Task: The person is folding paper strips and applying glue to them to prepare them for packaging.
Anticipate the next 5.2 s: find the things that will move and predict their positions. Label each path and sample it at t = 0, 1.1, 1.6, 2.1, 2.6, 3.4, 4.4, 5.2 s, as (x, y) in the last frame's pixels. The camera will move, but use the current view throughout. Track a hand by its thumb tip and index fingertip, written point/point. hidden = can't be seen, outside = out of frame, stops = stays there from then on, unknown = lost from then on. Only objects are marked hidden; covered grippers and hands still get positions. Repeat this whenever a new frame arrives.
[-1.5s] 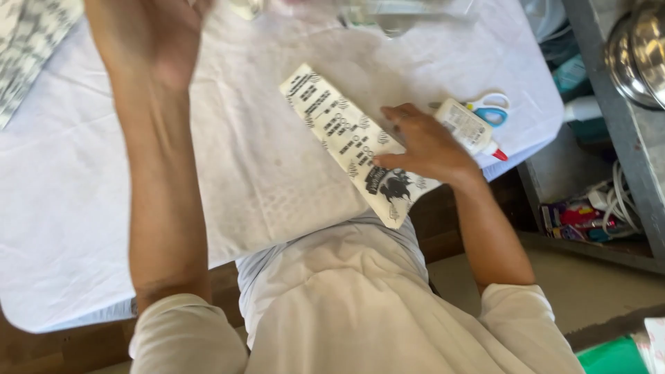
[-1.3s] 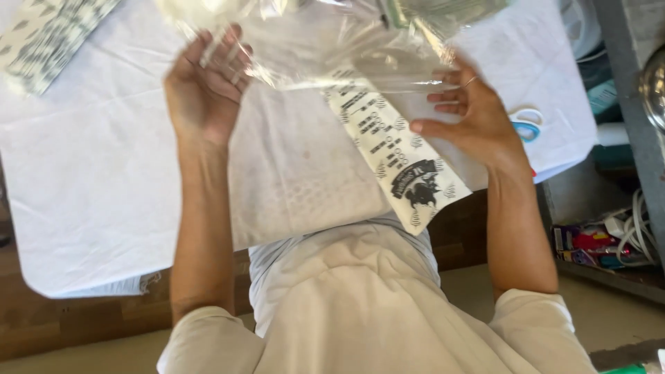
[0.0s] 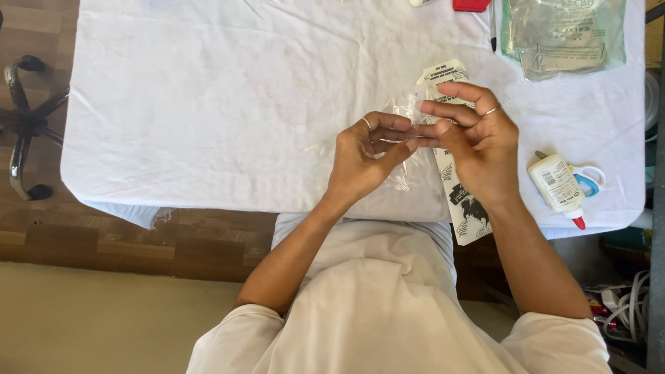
clear plastic bag: (407, 140) (392, 171) (430, 159) (483, 151) (488, 133) (434, 141) (460, 142) (462, 136)
left hand: (416, 145)/(406, 131) (393, 131)/(401, 121) (392, 160)/(373, 137) (384, 176)/(391, 163) (413, 172)/(415, 135) (383, 133)/(394, 125) (369, 180)/(366, 163) (362, 166)/(354, 144)
right hand: (442, 120)/(443, 90) (394, 161)/(406, 136) (477, 114)/(472, 109) (553, 74)/(554, 78) (542, 66)/(533, 64) (502, 68)/(490, 68) (575, 21)/(580, 30) (579, 53)/(577, 56)

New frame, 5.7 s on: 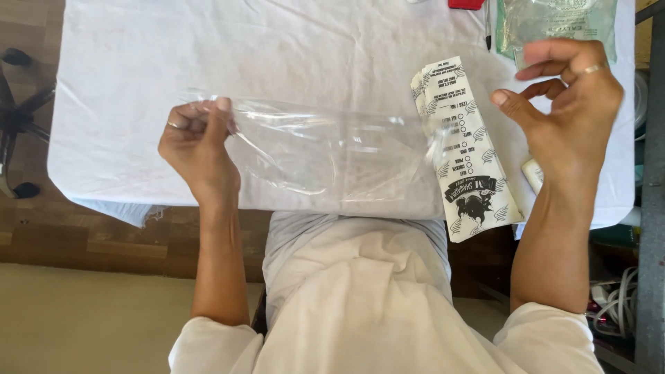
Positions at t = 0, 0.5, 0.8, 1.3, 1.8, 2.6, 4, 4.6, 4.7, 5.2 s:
stack of shawarma-logo paper sleeves: (463, 151) (463, 151) (463, 151) (462, 149) (463, 142) hidden (394, 103) (422, 117) (439, 112) (526, 70)
clear plastic bag: (332, 151) (368, 216) (373, 189) (275, 110) (331, 126) (454, 158) (380, 37) (382, 40) (357, 33) (437, 93)
left hand: (238, 102)/(226, 111) (375, 173)/(355, 164) (308, 152)/(303, 158) (218, 99)/(199, 64) (269, 93)/(280, 51) (441, 163)/(482, 90) (355, 122)/(363, 81) (384, 28)/(375, 16) outside (416, 65)/(429, 60)
right hand: (489, 91)/(518, 65) (367, 185)/(369, 162) (403, 162)/(402, 156) (452, 136)/(466, 118) (446, 132)/(462, 115) unknown

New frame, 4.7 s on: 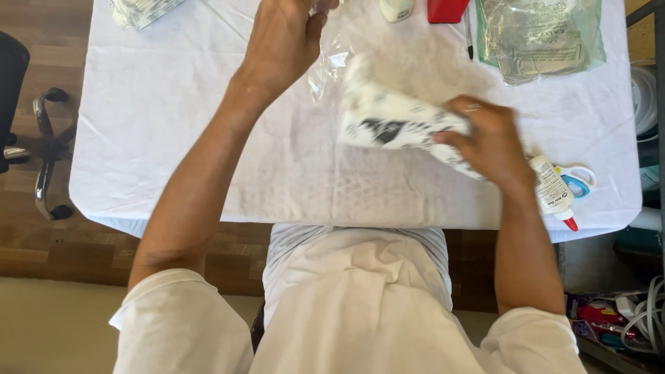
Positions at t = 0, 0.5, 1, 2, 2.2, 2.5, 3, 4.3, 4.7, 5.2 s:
stack of shawarma-logo paper sleeves: (414, 125) (486, 81) (472, 96) (468, 103) (460, 115) (440, 118) (419, 133) (414, 117) (404, 126) (411, 124)
clear plastic bag: (335, 57) (409, 107) (405, 105) (379, 127) (376, 94) (374, 135) (373, 96) (388, 72) (376, 76) (404, 78)
left hand: (317, 17)/(330, 9) (379, 83)/(388, 78) (362, 88)/(380, 98) (352, 124)/(393, 23) (349, 124)/(398, 33) (354, 125)/(411, 44) (345, 136)/(403, 51) (428, 164)/(426, 150) (403, 96)/(363, 79) (423, 156)/(382, 120)
right hand: (430, 140)/(442, 115) (475, 139)/(500, 87) (473, 138)/(483, 91) (478, 157)/(501, 111) (480, 146)/(495, 105) (470, 151)/(483, 114) (446, 145)/(447, 113) (420, 151)/(428, 122) (410, 156)/(419, 127) (418, 145)/(437, 122)

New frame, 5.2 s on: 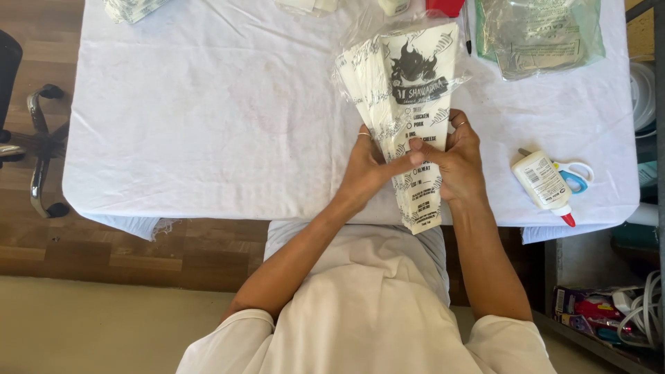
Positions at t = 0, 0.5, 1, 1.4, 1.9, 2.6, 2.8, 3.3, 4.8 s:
stack of shawarma-logo paper sleeves: (407, 119) (387, 117) (412, 103) (422, 78) (438, 105) (430, 118) (431, 101) (431, 101) (345, 89)
clear plastic bag: (400, 73) (377, 76) (406, 87) (421, 83) (438, 105) (435, 112) (434, 98) (436, 98) (356, 90)
left hand: (420, 152)/(378, 115) (439, 130)/(435, 131) (393, 104)/(335, 67) (418, 140)/(358, 76) (405, 143)/(375, 87) (403, 123)/(388, 67) (400, 115)/(389, 64) (400, 125)/(368, 78) (346, 64)/(338, 68)
right hand: (414, 141)/(434, 117) (400, 144)/(420, 123) (413, 132)/(452, 99) (417, 117)/(459, 85) (465, 150)/(532, 73) (467, 134)/(507, 91) (476, 124)/(503, 102) (480, 131)/(486, 131) (402, 161)/(405, 143)

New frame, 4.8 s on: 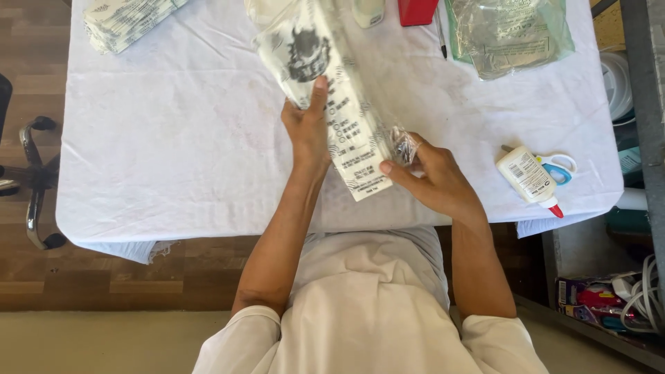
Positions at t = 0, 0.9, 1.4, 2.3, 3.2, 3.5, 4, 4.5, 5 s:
stack of shawarma-logo paper sleeves: (327, 99) (328, 101) (454, 49) outside outside stops
clear plastic bag: (338, 99) (335, 101) (454, 49) outside (504, 2) stops
rubber-banded bundle of leaf-print papers: (130, 19) (130, 19) (130, 19) (130, 19) outside outside (217, 87) (219, 123) (222, 133)
left hand: (326, 75)/(320, 79) (349, 88)/(336, 108) (427, 182)/(428, 162) (171, 12)/(140, 12) (170, 32)/(124, 3) (182, 39)/(122, 5) (240, 153)/(187, 127) (242, 184)/(168, 134) (257, 165)/(216, 124)
right hand: (388, 165)/(390, 147) (371, 153)/(385, 125) (492, 97)/(531, 75) outside/(533, 4) (462, 66)/(484, 39) (406, 118)/(407, 98) (295, 146)/(293, 131) (347, 160)/(341, 142) (343, 169)/(339, 151)

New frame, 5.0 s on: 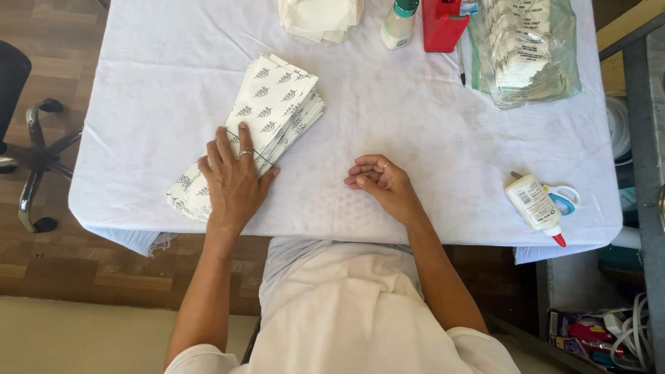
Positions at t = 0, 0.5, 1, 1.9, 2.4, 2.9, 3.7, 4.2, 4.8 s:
single folded leaf-print paper sheet: hidden hidden (262, 111) (303, 88) (374, 120) (376, 148) (376, 182) (389, 169) (380, 164)
left hand: (275, 169)/(242, 126) (277, 195)/(220, 118) (267, 180)/(212, 113) (316, 146)/(292, 90) (356, 156)/(355, 131) (367, 163)/(365, 165) (379, 175)/(369, 166) (354, 145)/(350, 140) (372, 207)/(362, 191)
right hand: (359, 181)/(356, 163) (299, 170)/(293, 158) (271, 147)/(274, 131) (328, 90)/(342, 86) (425, 118)/(429, 122) (463, 142)/(471, 135) (395, 170)/(409, 171) (430, 179)/(437, 181) (432, 148)/(426, 156)

